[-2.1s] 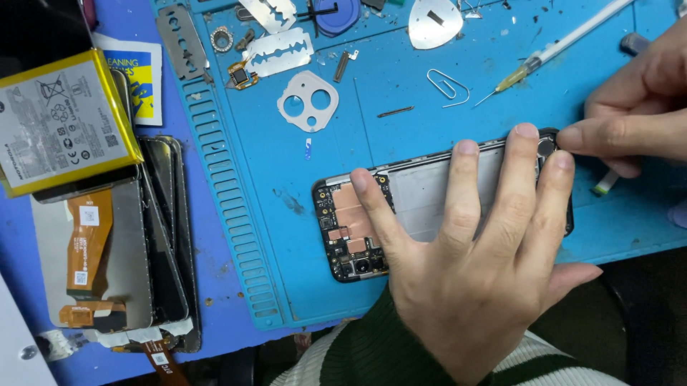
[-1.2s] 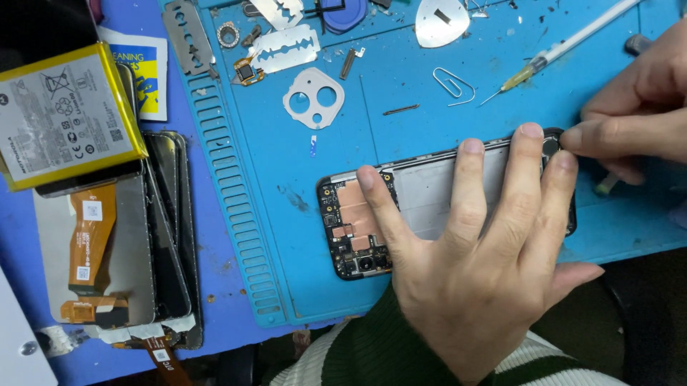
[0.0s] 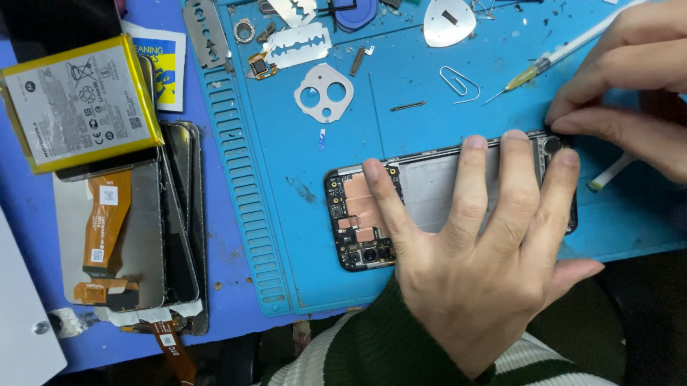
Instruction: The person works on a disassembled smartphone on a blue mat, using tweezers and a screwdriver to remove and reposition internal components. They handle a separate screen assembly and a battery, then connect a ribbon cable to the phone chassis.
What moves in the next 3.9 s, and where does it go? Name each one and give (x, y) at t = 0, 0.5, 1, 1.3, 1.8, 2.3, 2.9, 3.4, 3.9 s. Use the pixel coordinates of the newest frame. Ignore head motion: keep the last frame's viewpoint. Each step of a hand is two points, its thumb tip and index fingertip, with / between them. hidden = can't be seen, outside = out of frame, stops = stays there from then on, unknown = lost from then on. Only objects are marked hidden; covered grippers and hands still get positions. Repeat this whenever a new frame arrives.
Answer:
left hand: (621, 262)/(568, 155) (617, 264)/(565, 156) (615, 269)/(563, 154) (609, 274)/(564, 155) (610, 265)/(558, 153) (604, 250)/(551, 182) (596, 249)/(553, 212) (612, 263)/(596, 166) (490, 248)/(420, 154)
right hand: (553, 119)/(548, 121) (555, 123)/(545, 118) (549, 124)/(542, 122) (546, 123)/(544, 122) (522, 132)/(553, 110) (445, 136)/(472, 123) (395, 147)/(415, 133) (616, 61)/(592, 33) (560, 165)/(521, 114)

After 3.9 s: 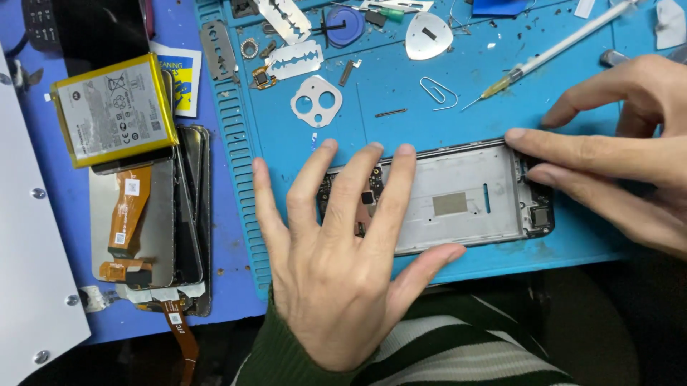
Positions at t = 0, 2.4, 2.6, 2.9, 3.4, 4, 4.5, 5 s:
left hand: (467, 241)/(404, 152) (473, 252)/(483, 278) unknown

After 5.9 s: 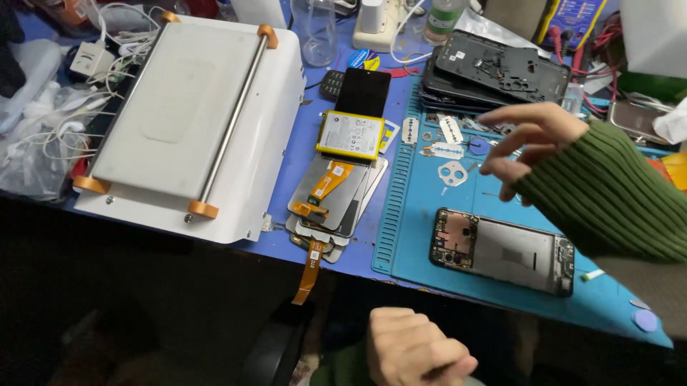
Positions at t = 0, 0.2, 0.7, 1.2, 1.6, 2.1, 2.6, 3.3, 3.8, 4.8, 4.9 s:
yellow-edged phone battery: (351, 135) (351, 135) (341, 136) (344, 136) (405, 120) (603, 205) (626, 227) (389, 120) (360, 117) (349, 117) (355, 118)
black phone screen with silver back and ribbon cable: (362, 99) (362, 99) (362, 99) (362, 99) (362, 99) (373, 105) (363, 98) (305, 218) (338, 242) (339, 254) (339, 252)
left hand: (472, 360)/(461, 354) (428, 340)/(448, 322) (328, 223)/(319, 210) (328, 226)/(321, 209) (333, 227)/(321, 206) (399, 126)/(345, 81) (384, 114)/(347, 81) (292, 257)/(286, 146) (304, 250)/(353, 197) (295, 268)/(372, 223) (293, 265)/(370, 223)
right hand: (490, 162)/(479, 117) (420, 125)/(418, 108) (359, 169)/(365, 118) (357, 166)/(370, 118) (454, 105)/(468, 115) (639, 214)/(623, 214) (644, 232)/(630, 248) (411, 131)/(408, 112) (374, 124)/(376, 109) (348, 144)/(353, 159) (347, 141)/(353, 152)

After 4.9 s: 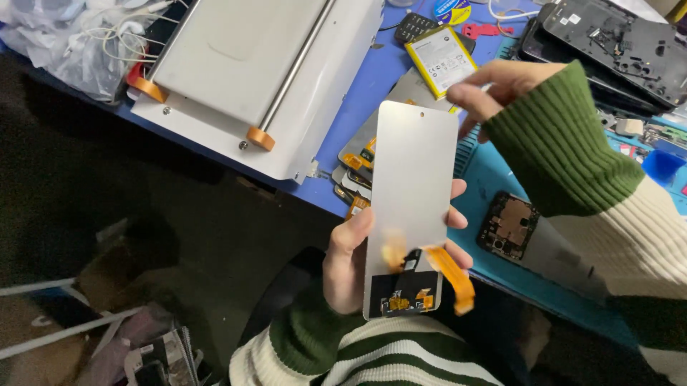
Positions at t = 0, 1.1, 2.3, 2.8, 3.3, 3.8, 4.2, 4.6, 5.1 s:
black phone screen with silver back and ribbon cable: (411, 209) (473, 147) (531, 202) (495, 186) (407, 181) (428, 200) (445, 203) (442, 186) (447, 172)
left hand: (369, 210)/(456, 185) (491, 176)/(458, 123) (486, 166)/(633, 166) (442, 169)/(518, 137) (348, 162)/(450, 153) (382, 192)/(437, 166) (388, 178)/(494, 190) (397, 168)/(447, 145) (392, 157)/(493, 139)
right hand: (447, 86)/(448, 102) (536, 294)/(541, 225) (602, 277)/(568, 254) (551, 360)/(486, 200) (468, 244)/(517, 96) (473, 226)/(494, 79) (492, 176)/(535, 49) (471, 372)/(425, 222) (481, 374)/(436, 226)

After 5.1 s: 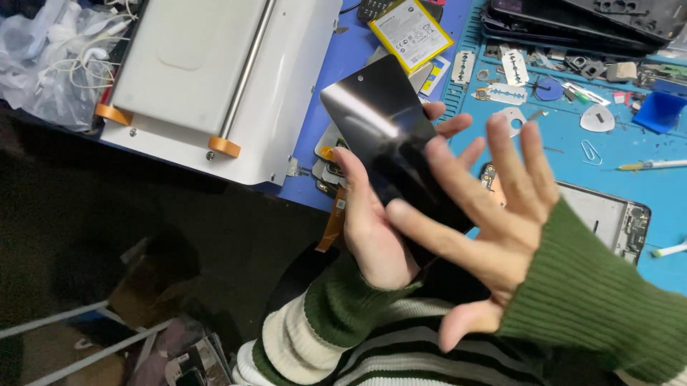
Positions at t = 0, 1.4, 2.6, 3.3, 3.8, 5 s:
black phone screen with silver back and ribbon cable: (395, 158) (346, 145) (392, 159) (400, 140) (448, 116) (441, 160)
left hand: (337, 153)/(435, 115) (283, 161)/(334, 79) (338, 170)/(351, 133) (366, 158)/(388, 92) (491, 207)/(407, 83) (465, 197)/(429, 88)
right hand: (451, 356)/(393, 214) (467, 299)/(447, 178) (456, 242)/(471, 76) (449, 247)/(482, 111) (484, 232)/(481, 136) (490, 256)/(477, 170)

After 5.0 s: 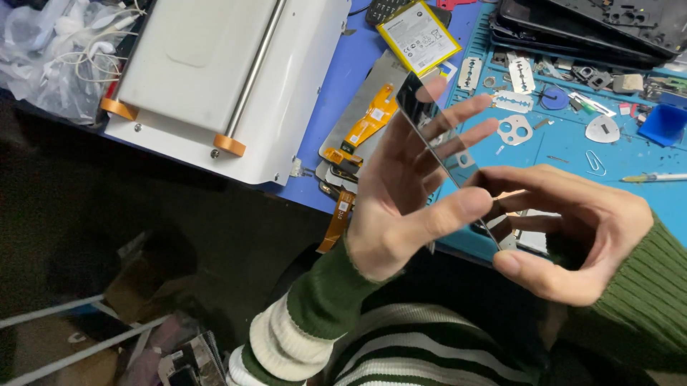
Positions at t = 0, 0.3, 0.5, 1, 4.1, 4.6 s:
open smartphone chassis: (535, 231) (535, 231) (535, 231) (535, 231) (559, 261) (585, 267)
left hand: (477, 201)/(442, 89) (286, 97)/(327, 49) (285, 118)/(330, 118) (466, 234)/(469, 121) (654, 302)/(638, 261) outside/(675, 269)
right hand: (497, 261)/(485, 174) (499, 267)/(482, 185) (500, 265)/(480, 188) (507, 264)/(495, 169) unknown

